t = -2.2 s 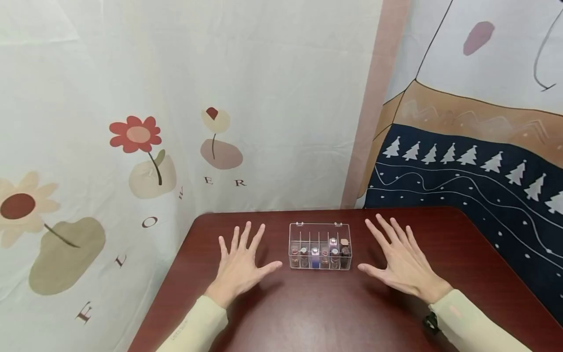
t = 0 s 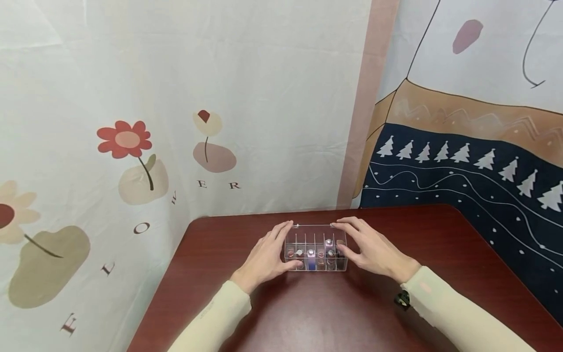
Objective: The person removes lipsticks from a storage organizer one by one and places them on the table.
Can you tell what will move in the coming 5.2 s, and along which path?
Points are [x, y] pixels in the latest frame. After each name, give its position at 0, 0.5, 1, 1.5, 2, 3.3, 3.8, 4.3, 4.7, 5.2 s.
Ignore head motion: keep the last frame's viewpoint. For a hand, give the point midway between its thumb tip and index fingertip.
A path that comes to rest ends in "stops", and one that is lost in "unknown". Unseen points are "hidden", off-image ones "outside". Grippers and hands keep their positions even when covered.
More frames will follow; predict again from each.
pink and blue gradient lipstick: [328, 245] [328, 245] [328, 245] [328, 245] [328, 247] [331, 244] [333, 240] [338, 233] [347, 227] [358, 227]
right hand: [328, 238] [322, 241] [320, 244] [320, 245] [320, 245] [325, 238] [326, 233] [334, 226] [343, 221] [354, 220]

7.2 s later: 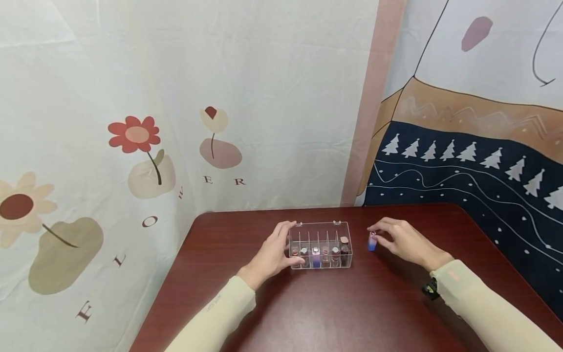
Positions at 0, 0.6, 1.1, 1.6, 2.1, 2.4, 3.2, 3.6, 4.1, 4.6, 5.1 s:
right hand: [365, 235] [358, 232] [350, 232] [342, 236] [337, 239] [336, 239] [335, 242] [335, 242] [335, 240] [335, 238] [336, 234]

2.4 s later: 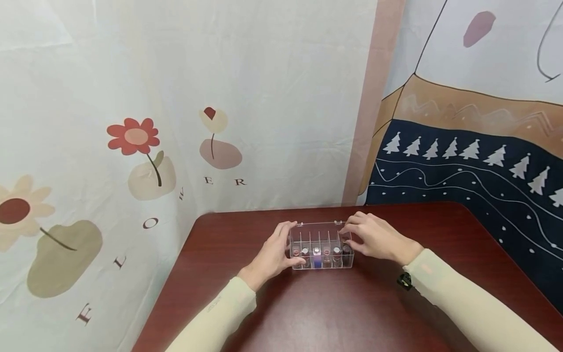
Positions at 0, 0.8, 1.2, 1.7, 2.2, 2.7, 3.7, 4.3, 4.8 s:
brown lipstick with rose-gold top: [345, 243] [345, 243] [345, 242] [345, 242] [345, 241] [346, 238] [350, 228] [360, 222] [375, 218]
right hand: [337, 239] [337, 242] [336, 242] [337, 241] [336, 238] [337, 235] [347, 223] [357, 217] [370, 212]

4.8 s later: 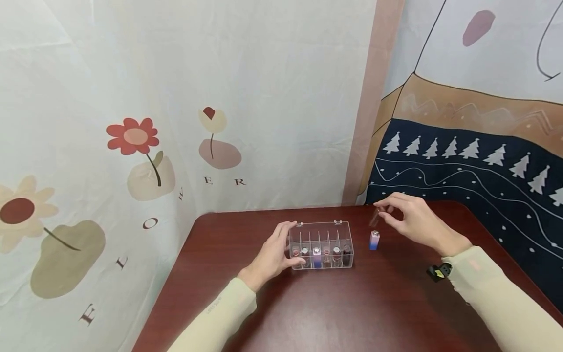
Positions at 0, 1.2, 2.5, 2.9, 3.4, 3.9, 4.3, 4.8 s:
brown lipstick with rose-gold top: [375, 218] [389, 228] [387, 240] [386, 242] [386, 242] [386, 242] [387, 236] [387, 236]
right hand: [370, 212] [385, 221] [381, 233] [379, 235] [379, 236] [379, 235] [376, 234] [369, 236]

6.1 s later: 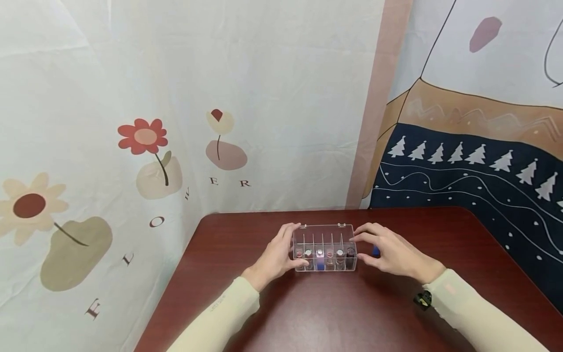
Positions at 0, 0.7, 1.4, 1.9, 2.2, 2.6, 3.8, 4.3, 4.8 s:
black lipstick: [350, 259] [350, 259] [350, 259] [350, 259] [350, 258] [350, 257] [352, 249] [355, 242] [365, 236]
right hand: [348, 251] [342, 255] [341, 255] [341, 256] [341, 256] [341, 255] [346, 242] [350, 236] [359, 231]

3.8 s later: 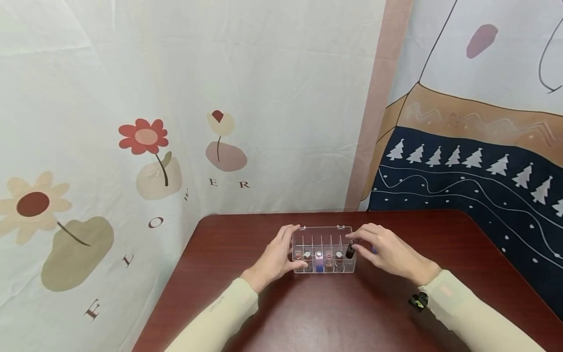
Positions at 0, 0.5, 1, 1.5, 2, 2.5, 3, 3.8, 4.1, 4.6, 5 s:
black lipstick: [351, 250] [354, 243] [364, 238] [380, 232] [394, 229] [401, 231] [399, 240] [399, 247] stops
right hand: [345, 244] [349, 238] [358, 233] [376, 226] [390, 224] [395, 226] [393, 234] [393, 240] stops

